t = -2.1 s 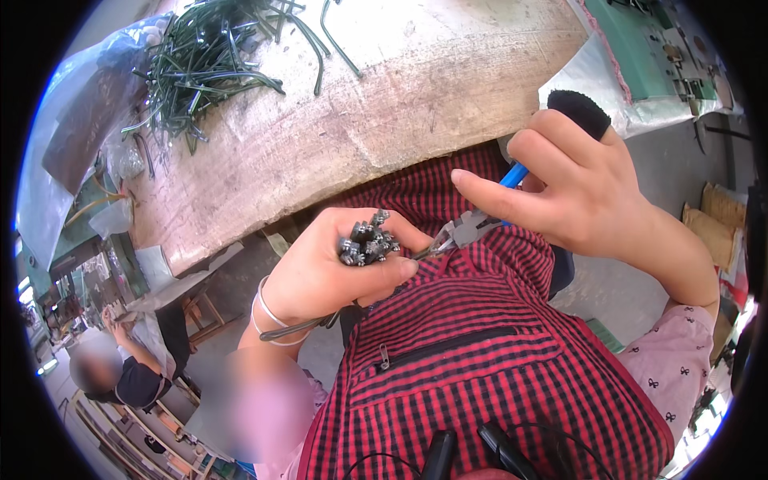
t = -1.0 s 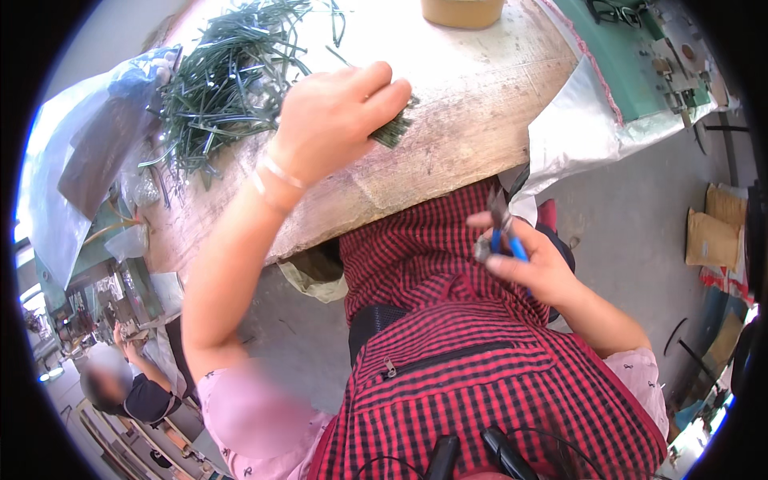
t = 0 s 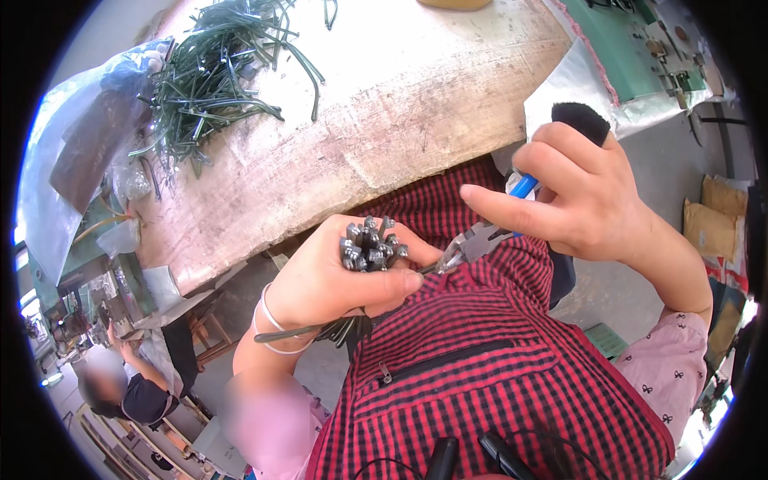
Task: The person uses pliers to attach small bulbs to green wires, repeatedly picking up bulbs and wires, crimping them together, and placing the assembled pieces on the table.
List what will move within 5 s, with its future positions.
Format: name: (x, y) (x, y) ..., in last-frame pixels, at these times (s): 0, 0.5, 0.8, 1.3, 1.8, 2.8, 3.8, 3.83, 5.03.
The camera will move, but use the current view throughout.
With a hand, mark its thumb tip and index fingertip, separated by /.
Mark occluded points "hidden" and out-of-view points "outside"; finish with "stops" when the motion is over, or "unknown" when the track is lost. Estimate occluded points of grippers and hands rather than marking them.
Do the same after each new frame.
blue-handled pliers: (482, 239) (483, 234) (488, 229) (477, 235) (443, 207) (466, 230) (495, 209) (491, 210) (462, 229)
bundle of green eyeglass temple arms: (372, 248) (361, 242) (382, 244) (300, 68) (322, 240) (362, 251) (391, 148) (398, 155) (366, 242)
green eyeglass temple arm: (420, 272) (420, 257) (434, 259) hidden hidden hidden hidden hidden hidden
green eyeglass temple arm: hidden hidden hidden hidden (319, 99) (319, 99) hidden hidden (406, 261)
left hand: (417, 282)/(434, 264) (417, 269)/(430, 248) (432, 267)/(445, 250) (312, 73)/(295, 78) (369, 225)/(370, 192) (405, 282)/(414, 255) (382, 137)/(401, 110) (394, 144)/(407, 116) (406, 270)/(416, 256)
right hand: (527, 204)/(477, 192) (513, 214)/(483, 200) (511, 217)/(482, 201) (492, 252)/(466, 217) (469, 232)/(435, 186) (512, 197)/(455, 191) (484, 261)/(458, 209) (483, 266)/(459, 212) (510, 198)/(452, 190)

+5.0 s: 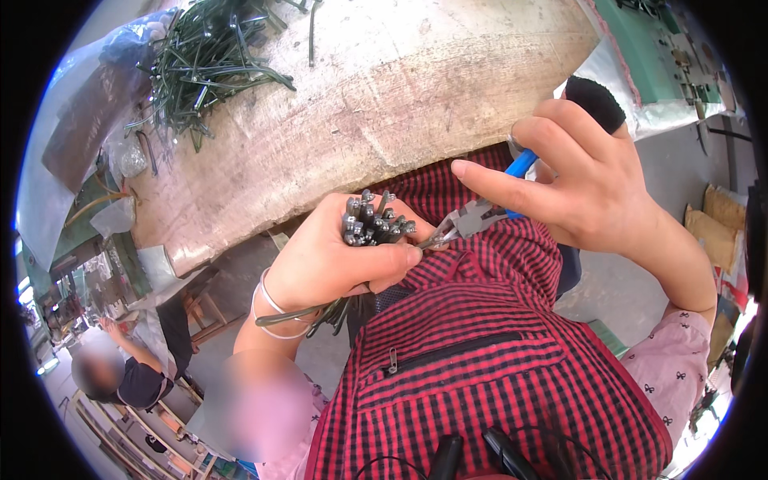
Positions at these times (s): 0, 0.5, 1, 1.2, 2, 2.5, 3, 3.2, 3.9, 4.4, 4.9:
blue-handled pliers: (480, 215) (484, 220) (485, 222) (489, 238) (497, 220) (466, 189) (467, 205) (481, 221) (472, 239) (488, 214) (456, 219)
bundle of green eyeglass temple arms: (373, 223) (379, 241) (371, 244) (357, 248) (331, 73) (324, 228) (327, 222) (361, 235) (349, 264) hidden hidden
green eyeglass temple arm: (422, 246) (434, 250) (425, 255) (425, 270) hidden hidden hidden hidden hidden hidden hidden
green eyeglass temple arm: (312, 32) (312, 32) (312, 32) (312, 32) (349, 119) (383, 201) (392, 237) (416, 259) (406, 276) hidden hidden
left hand: (416, 256)/(427, 241) (422, 262)/(431, 239) (422, 271)/(433, 248) (418, 280)/(432, 249) (320, 61)/(328, 57) (385, 215)/(391, 176) (386, 247)/(405, 223) (405, 272)/(423, 249) (393, 293)/(412, 263) (332, 263)/(310, 237) outside
right hand: (531, 184)/(473, 170) (543, 173)/(481, 169) (540, 186)/(486, 172) (524, 209)/(481, 184) (494, 246)/(478, 201) (497, 219)/(467, 154) (525, 193)/(473, 165) (531, 182)/(481, 169) (521, 208)/(470, 197) (499, 232)/(475, 194) (465, 242)/(433, 197)

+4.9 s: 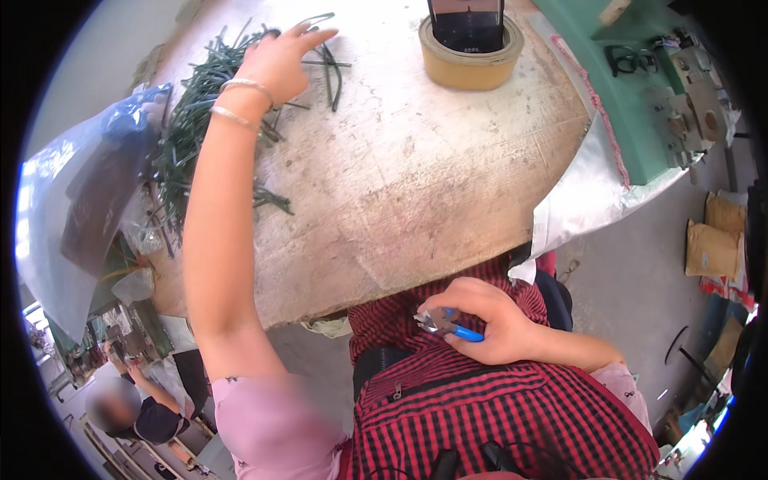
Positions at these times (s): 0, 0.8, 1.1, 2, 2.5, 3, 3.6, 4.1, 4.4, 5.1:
blue-handled pliers: (445, 323) (477, 282) (467, 282) (455, 328) (455, 329) (458, 324) (494, 289) (478, 274) (442, 303) (460, 337)
green eyeglass temple arm: hidden hidden (377, 347) (404, 356) (410, 348) (408, 353) hidden hidden hidden hidden
small bunch of green eyeglass temple arms: hidden hidden hidden hidden hidden hidden hidden (287, 312) (349, 345) (359, 349)
left hand: (286, 71)/(330, 35) (352, 247)/(365, 230) (377, 313)/(378, 273) (399, 361)/(415, 341) (407, 359)/(420, 341) (402, 362)/(417, 338) (323, 204)/(324, 197) (304, 282)/(295, 259) (384, 338)/(389, 301) (400, 371)/(417, 349)
right hand: (453, 337)/(426, 309) (467, 330)/(448, 288) (464, 329)/(448, 289) (505, 296)/(455, 300) (506, 292)/(453, 303) (496, 297)/(457, 295) (500, 303)/(485, 279) (473, 320)/(459, 288) (471, 318)/(444, 284) (507, 307)/(463, 307)

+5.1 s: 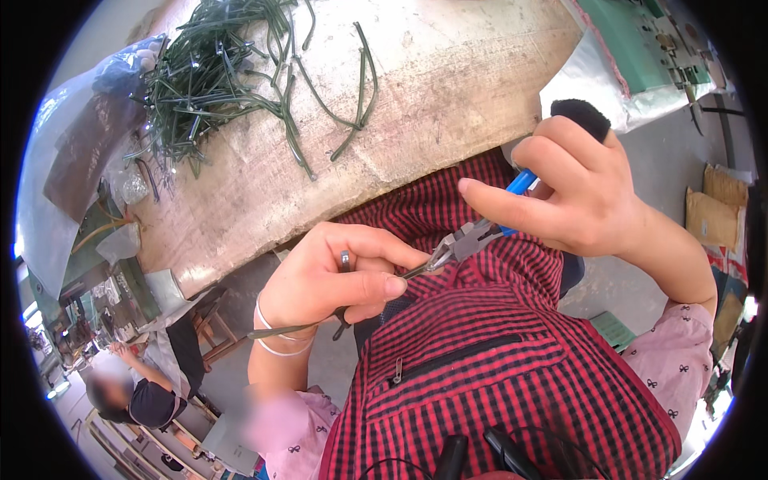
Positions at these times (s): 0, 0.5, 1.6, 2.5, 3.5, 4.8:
blue-handled pliers: (475, 238) (474, 247) (473, 238) (481, 200) (470, 198) (454, 241)
small bunch of green eyeglass temple arms: (346, 263) (344, 266) (356, 277) (169, 189) (340, 225) (348, 265)
left hand: (401, 290)/(421, 263) (399, 286)/(422, 258) (395, 272)/(415, 257) (199, 134)/(189, 131) (371, 189)/(370, 152) (403, 286)/(417, 265)
right hand: (527, 199)/(476, 189) (508, 222)/(472, 208) (501, 220)/(463, 202) (480, 248)/(458, 203) (488, 229)/(471, 177) (502, 198)/(437, 204)

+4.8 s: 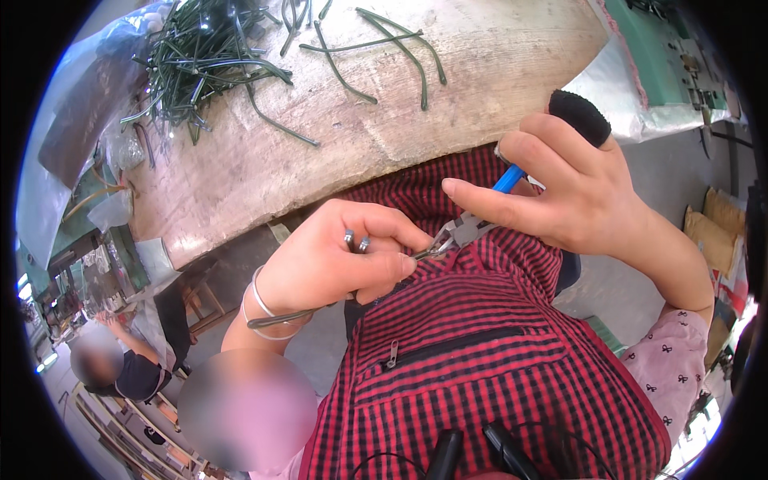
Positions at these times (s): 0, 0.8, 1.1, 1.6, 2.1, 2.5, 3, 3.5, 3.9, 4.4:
blue-handled pliers: (470, 227) (531, 181) (477, 213) (449, 176) (455, 185) (450, 182) (483, 220) (486, 219) (489, 224) (484, 220)
small bunch of green eyeglass temple arms: (356, 242) (289, 196) (283, 137) (342, 239) (347, 229) (328, 228) (360, 233) (370, 244) (373, 242) (393, 30)
green eyeglass temple arm: (274, 121) (274, 121) (307, 168) (375, 260) (378, 264) (359, 264) (356, 284) (429, 245) (438, 252) hidden
left hand: (415, 269)/(428, 249) (304, 171)/(314, 155) (280, 122)/(289, 103) (395, 203)/(395, 168) (405, 204)/(413, 180) (388, 206)/(403, 182) (420, 259)/(436, 245) (433, 266)/(439, 242) (436, 260)/(451, 248) (394, 25)/(388, 14)
right hand: (521, 189)/(459, 187) (517, 214)/(496, 162) (477, 254)/(453, 195) (484, 194)/(451, 140) (501, 202)/(461, 150) (500, 199)/(459, 150) (524, 197)/(477, 183) (528, 201)/(486, 187) (531, 207)/(489, 192) (501, 261)/(455, 226)

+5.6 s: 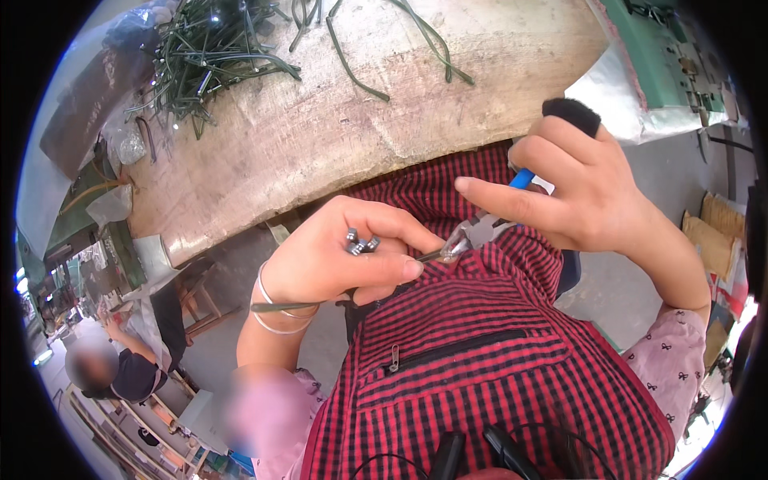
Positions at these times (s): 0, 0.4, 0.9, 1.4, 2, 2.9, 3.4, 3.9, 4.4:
blue-handled pliers: (485, 229) (495, 237) (540, 169) (499, 216) (456, 203) (482, 233) (519, 204) (479, 196) (458, 189)
small bunch of green eyeglass temple arms: (361, 245) (356, 258) (325, 201) (327, 212) (330, 227) (362, 247) (409, 18) (202, 143) (338, 225)
green eyeglass temple arm: (349, 70) (349, 70) (349, 70) (372, 256) (348, 287) (426, 255) hidden hidden hidden
green eyeglass temple arm: (436, 36) (436, 36) (436, 36) (436, 36) (436, 36) (436, 36) (362, 88) (266, 185) (397, 202)
left hand: (414, 274)/(437, 251) (422, 279)/(443, 245) (366, 166)/(369, 153) (376, 146)/(376, 116) (392, 228)/(410, 207) (420, 268)/(432, 245) (427, 13)/(393, 7) (231, 93)/(227, 84) (396, 213)/(406, 179)
right hand: (525, 203)/(473, 189) (529, 214)/(489, 198) (530, 220)/(502, 161) (508, 245)/(480, 190) (521, 200)/(465, 174) (535, 209)/(489, 198) (523, 239)/(499, 190) (484, 244)/(453, 205) (506, 209)/(467, 153)

